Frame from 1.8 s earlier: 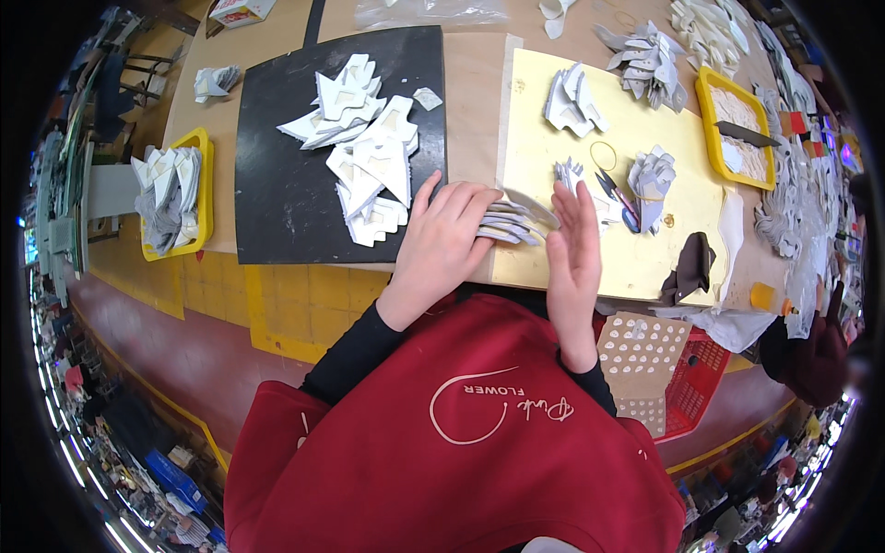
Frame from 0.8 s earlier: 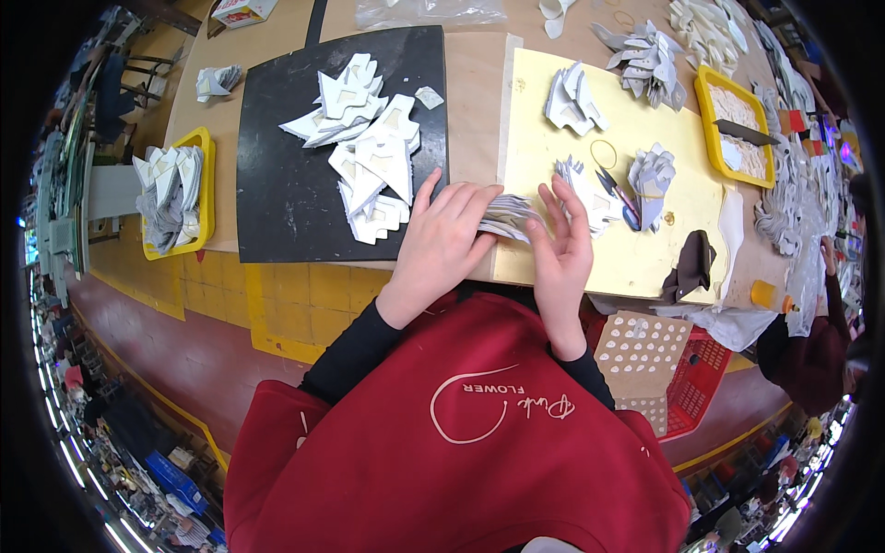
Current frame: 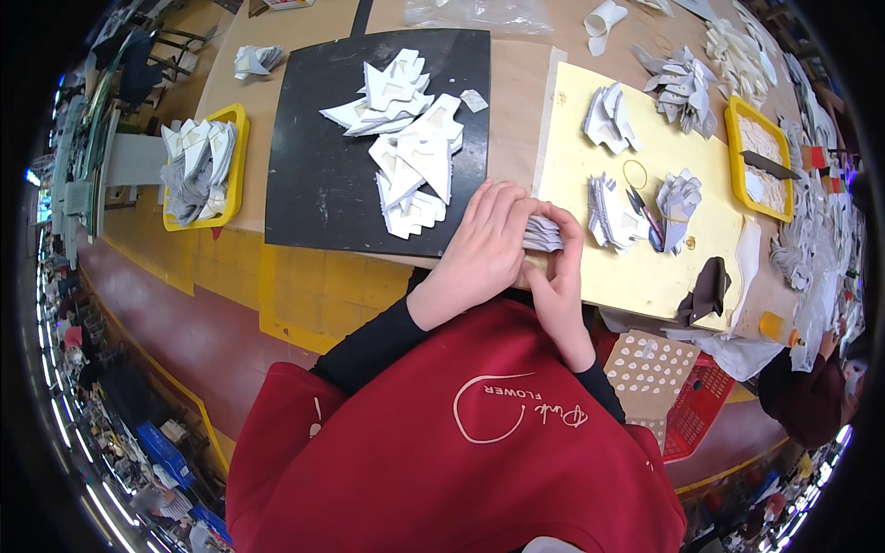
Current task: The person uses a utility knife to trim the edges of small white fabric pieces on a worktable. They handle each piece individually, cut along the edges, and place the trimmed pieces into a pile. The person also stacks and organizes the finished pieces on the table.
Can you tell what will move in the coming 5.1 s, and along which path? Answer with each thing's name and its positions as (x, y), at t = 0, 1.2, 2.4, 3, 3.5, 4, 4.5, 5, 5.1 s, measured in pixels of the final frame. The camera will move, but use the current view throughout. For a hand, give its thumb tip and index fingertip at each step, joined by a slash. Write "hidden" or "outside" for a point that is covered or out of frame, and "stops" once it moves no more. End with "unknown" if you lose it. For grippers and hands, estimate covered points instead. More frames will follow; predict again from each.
stack of white and grey fabric pieces: (539, 234) (535, 234) (546, 230) (510, 257) (524, 250) (547, 230) (548, 229) (538, 232) (540, 231)
left hand: (516, 243)/(533, 204) (503, 228)/(528, 210) (421, 221)/(404, 187) (418, 228)/(418, 179) (394, 205)/(382, 195) (517, 213)/(537, 194) (523, 249)/(543, 191) (515, 250)/(529, 191) (520, 242)/(533, 192)
right hand: (524, 258)/(549, 206) (547, 252)/(548, 222) (550, 245)/(569, 210) (525, 272)/(513, 243) (540, 266)/(536, 235) (557, 248)/(568, 211) (540, 250)/(573, 195) (537, 258)/(582, 197) (533, 265)/(579, 198)

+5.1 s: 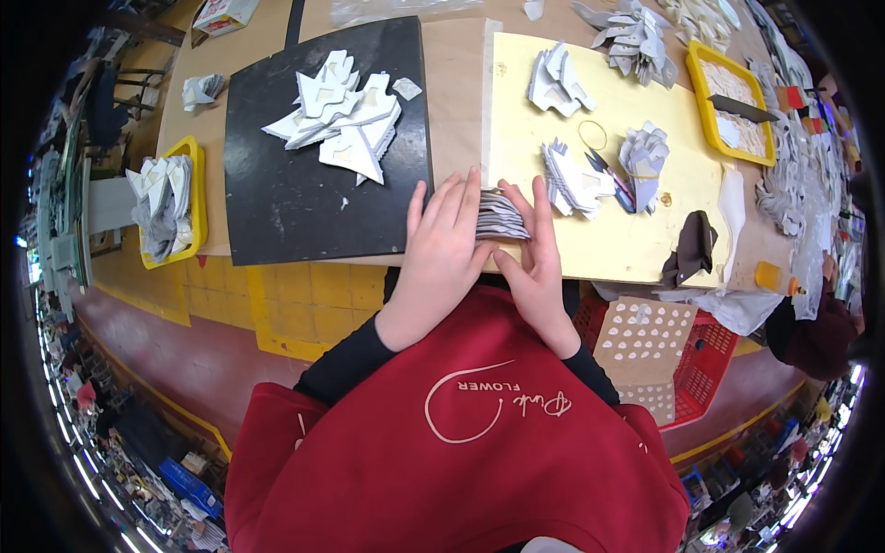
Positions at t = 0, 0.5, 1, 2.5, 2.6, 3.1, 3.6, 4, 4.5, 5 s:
stack of white and grey fabric pieces: (499, 216) (511, 220) (506, 217) (504, 205) (508, 210) (501, 219) (516, 194) (493, 192) (473, 208) (478, 210)
left hand: (481, 230)/(484, 177) (487, 231)/(508, 171) (497, 223)/(505, 177) (496, 216)/(497, 164) (505, 221)/(507, 178) (487, 239)/(479, 166) (530, 270)/(513, 152) (492, 223)/(494, 178) (468, 227)/(476, 193) (486, 227)/(484, 191)
right hand: (498, 252)/(536, 175) (503, 239)/(555, 172) (506, 244)/(552, 167) (506, 224)/(518, 171) (508, 232)/(517, 185) (521, 249)/(519, 192) (524, 234)/(498, 183) (495, 226)/(514, 184) (495, 225)/(512, 217) (517, 229)/(523, 210)

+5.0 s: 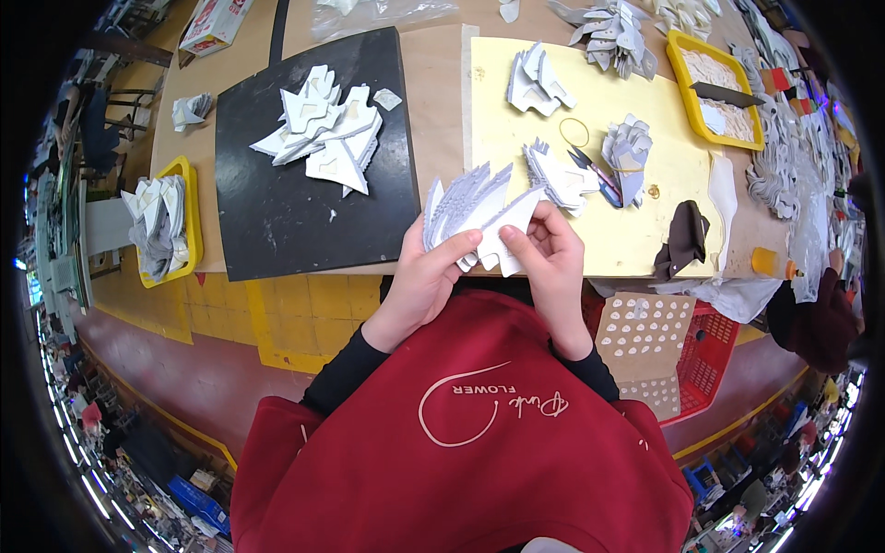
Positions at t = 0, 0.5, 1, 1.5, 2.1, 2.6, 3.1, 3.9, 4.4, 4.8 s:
stack of white and grey fabric pieces: (463, 214) (455, 213) (437, 201) (449, 198) (445, 198) (443, 199) (445, 202) (445, 208) stops
small pile of white and grey fabric pieces: (560, 177) (560, 177) (560, 177) (560, 177) (560, 177) (560, 177) (533, 194) (513, 201) (541, 182) (541, 182)
white pointed fabric piece: (509, 231) (524, 212) (550, 80) stops
white pointed fabric piece: hidden hidden hidden (479, 200) (505, 194) (575, 171) (546, 182) (522, 198) (545, 184) (545, 184)
left hand: (472, 231)/(469, 195) (433, 214)/(470, 194) (425, 207)/(447, 173) (457, 213)/(453, 172) (449, 211)/(450, 177) (434, 210)/(442, 179) (435, 214)/(441, 183) (448, 220)/(442, 186) (464, 227)/(455, 185) (450, 221)/(450, 184)
right hand: (502, 231)/(508, 212) (525, 216)/(528, 189) (570, 90)/(571, 58) (489, 206)/(493, 187) (512, 196)/(510, 181) (582, 170)/(586, 144) (557, 181)/(554, 157) (537, 197)/(536, 181) (503, 224)/(508, 200) (500, 224)/(504, 208)

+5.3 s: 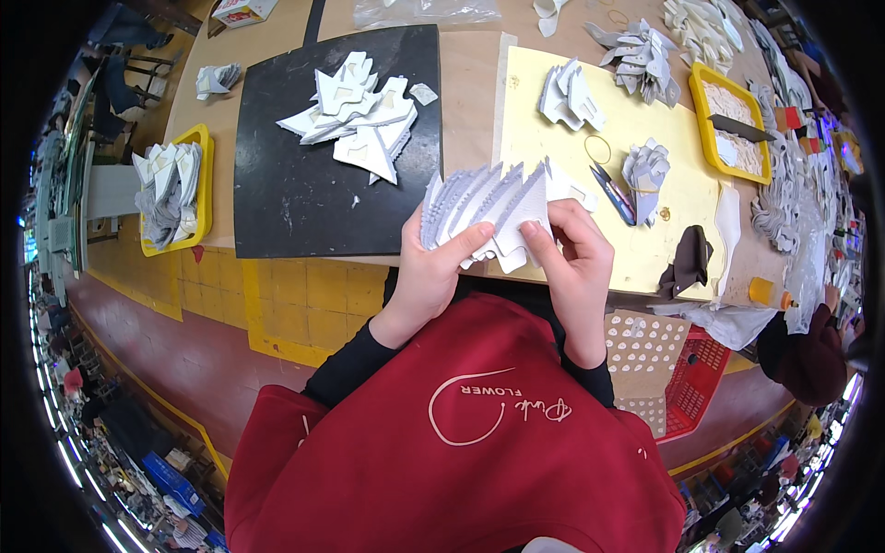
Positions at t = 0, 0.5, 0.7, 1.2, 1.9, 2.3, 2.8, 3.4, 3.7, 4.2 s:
stack of white and grey fabric pieces: (469, 210) (460, 207) (454, 206) (462, 203) (467, 207) (460, 201) (476, 204) (469, 206) (473, 208) (492, 208)
fanned bunch of white fabric pieces: (521, 216) (516, 213) (510, 211) (550, 178) (569, 91) stops
white pointed fabric piece: hidden hidden hidden (480, 202) (501, 209) (552, 190) stops
white pointed fabric piece: hidden hidden hidden hidden hidden (488, 200) (507, 202) (584, 93) stops
left hand: (487, 227)/(477, 181) (460, 212)/(472, 188) (463, 212)/(465, 180) (450, 205)/(479, 178) (468, 217)/(470, 186) (464, 207)/(468, 179) (483, 216)/(487, 188) (472, 216)/(476, 192) (480, 218)/(482, 194) (476, 211)/(491, 180)
right hand: (527, 228)/(526, 217) (525, 223)/(522, 216) (520, 225)/(519, 209) (565, 189)/(571, 165) (539, 188)/(540, 170) (562, 188)/(566, 162) (520, 218)/(523, 194) (601, 101)/(606, 88) (552, 191)/(552, 161) (515, 223)/(518, 194)

